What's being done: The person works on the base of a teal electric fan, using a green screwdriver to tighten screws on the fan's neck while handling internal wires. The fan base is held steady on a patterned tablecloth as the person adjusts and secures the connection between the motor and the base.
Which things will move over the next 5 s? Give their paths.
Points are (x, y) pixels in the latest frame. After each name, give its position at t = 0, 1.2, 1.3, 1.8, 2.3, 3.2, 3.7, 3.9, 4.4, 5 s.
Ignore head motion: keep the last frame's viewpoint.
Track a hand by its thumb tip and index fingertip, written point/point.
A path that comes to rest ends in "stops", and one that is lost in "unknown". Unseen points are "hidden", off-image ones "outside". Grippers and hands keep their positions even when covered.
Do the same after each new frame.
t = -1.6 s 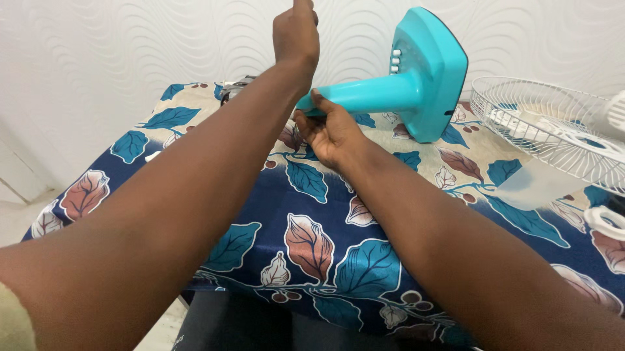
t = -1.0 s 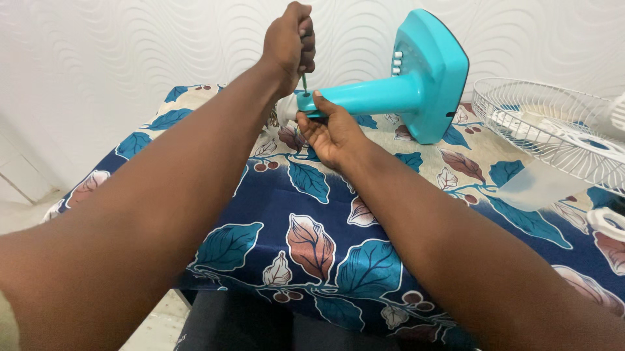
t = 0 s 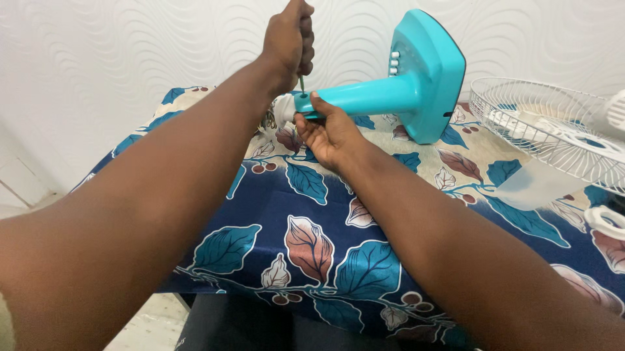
green screwdriver: (301, 70) hidden hidden (300, 71) (300, 71) (301, 72) (295, 73) (264, 65) (193, 79) (233, 94)
bundle of thin fan wires: hidden hidden hidden hidden hidden hidden (316, 121) (305, 118) (296, 118) (303, 117)
left hand: (309, 6)/(290, 31) (302, 2)/(305, 37) (308, 2)/(309, 35) (312, 9)/(289, 32) (296, 10)/(309, 32) (308, 6)/(293, 34) (294, 8)/(285, 37) outside/(242, 24) (139, 38)/(152, 54) (278, 77)/(282, 77)
right hand: (313, 94)/(308, 105) (313, 93)/(304, 105) (312, 94)/(306, 106) (312, 93)/(305, 106) (315, 93)/(306, 104) (315, 93)/(309, 103) (321, 89)/(305, 109) (319, 88)/(306, 104) (287, 136)/(297, 144) (309, 131)/(307, 129)

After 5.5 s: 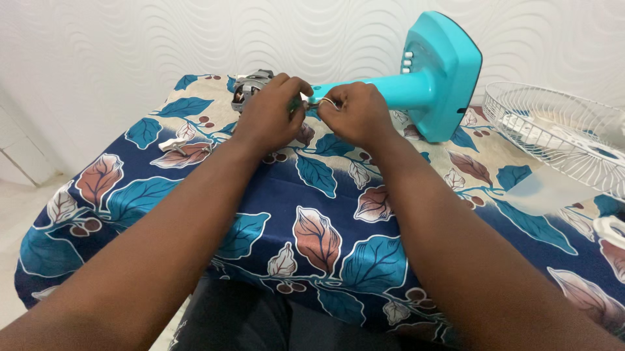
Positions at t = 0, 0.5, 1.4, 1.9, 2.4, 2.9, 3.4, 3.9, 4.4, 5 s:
green screwdriver: (296, 103) (308, 150) stops
bundle of thin fan wires: (322, 102) (327, 110) (335, 104) (339, 106) (329, 103) (329, 98) (327, 97) (329, 91) (330, 103) (323, 106)
left hand: (303, 109)/(309, 93) (325, 124)/(319, 105) (315, 105)/(313, 109) (338, 118)/(340, 93) (323, 110)/(325, 92) (326, 104)/(321, 93) (319, 102)/(317, 94) (317, 97)/(310, 90) (326, 110)/(317, 105) (320, 109)/(316, 104)
right hand: (324, 105)/(326, 107) (330, 118)/(336, 119) (351, 118)/(351, 106) (338, 123)/(338, 104) (332, 112)/(333, 88) (338, 104)/(337, 86) (328, 111)/(330, 99) (329, 110)/(352, 71) (343, 90)/(345, 81) (327, 101)/(321, 109)

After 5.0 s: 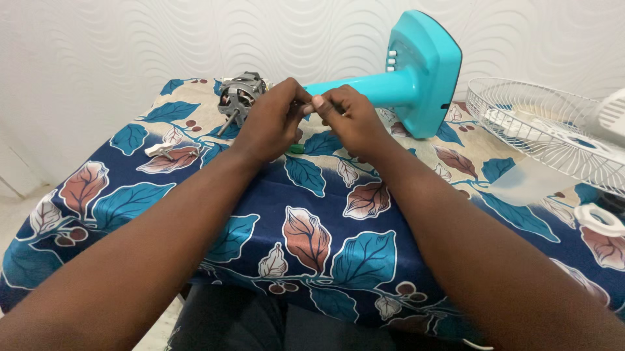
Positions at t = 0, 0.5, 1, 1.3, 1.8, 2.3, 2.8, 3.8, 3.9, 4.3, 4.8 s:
left hand: (307, 108)/(302, 103) (311, 108)/(310, 97) (302, 101)/(297, 94) (311, 108)/(309, 101) (302, 111)/(300, 103) (301, 123)/(295, 120) (300, 121)/(295, 119) (307, 112)/(307, 104) (308, 108)/(300, 106) (311, 115)/(308, 111) (311, 114)/(310, 108)
right hand: (313, 100)/(308, 109) (323, 93)/(320, 97) (322, 106)/(319, 93) (323, 100)/(319, 100) (332, 93)/(331, 96) (323, 105)/(324, 107) (316, 122)/(309, 110) (320, 121)/(318, 121) stops

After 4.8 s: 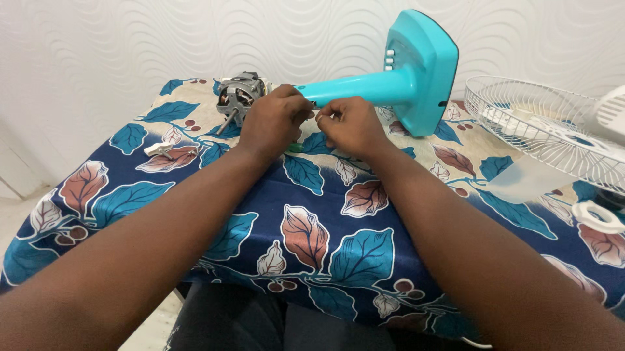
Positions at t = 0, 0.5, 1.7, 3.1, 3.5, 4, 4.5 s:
right hand: (320, 120)/(320, 122) (316, 111)/(322, 119) (309, 113)/(310, 107) (312, 108)/(311, 100) (316, 105)/(325, 114) (333, 96)/(334, 110) (346, 87)/(345, 96)

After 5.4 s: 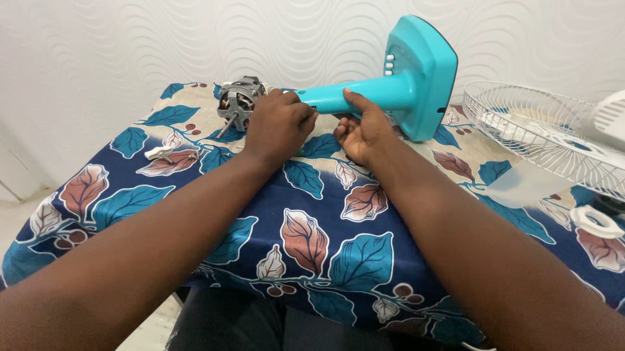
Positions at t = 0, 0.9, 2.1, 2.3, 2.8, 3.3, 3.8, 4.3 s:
green screwdriver: (292, 151) (292, 151) (292, 151) (292, 151) (292, 151) (297, 149) (289, 67) (286, 64)
bundle of thin fan wires: (312, 111) (303, 121) stops
left hand: (317, 116)/(309, 116) (277, 84)/(274, 94) (287, 126)/(287, 92) (284, 120)/(290, 94) (288, 124)/(283, 93) (297, 150)/(281, 136) (283, 46)/(281, 48) (279, 42)/(279, 37)
right hand: (346, 90)/(346, 99) (318, 106)/(318, 117) (357, 83)/(356, 95) (355, 84)/(356, 94) (355, 86)/(354, 98) stops

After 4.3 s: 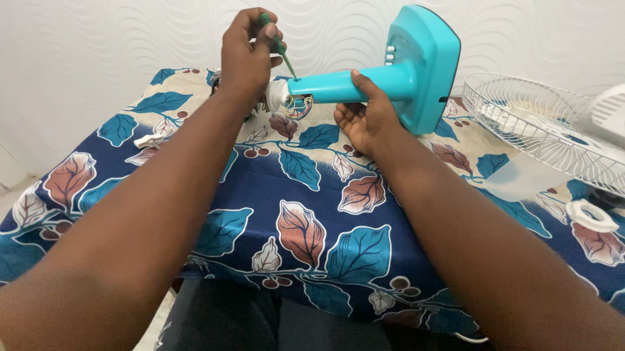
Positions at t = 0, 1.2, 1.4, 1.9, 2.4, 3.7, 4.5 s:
green screwdriver: (280, 49) (285, 43) (291, 42) (285, 41) (288, 44) stops
left hand: (273, 26)/(273, 22) (299, 36)/(283, 4) (291, 21)/outside (299, 33)/(288, 40) (302, 55)/(291, 65) (301, 26)/(277, 6) (295, 17)/(285, 10)
right hand: (355, 73)/(350, 89) (356, 77)/(352, 87) (356, 77)/(352, 89) (356, 73)/(349, 89) (312, 73)/(300, 84) (315, 80)/(302, 94) (315, 79)/(302, 95)

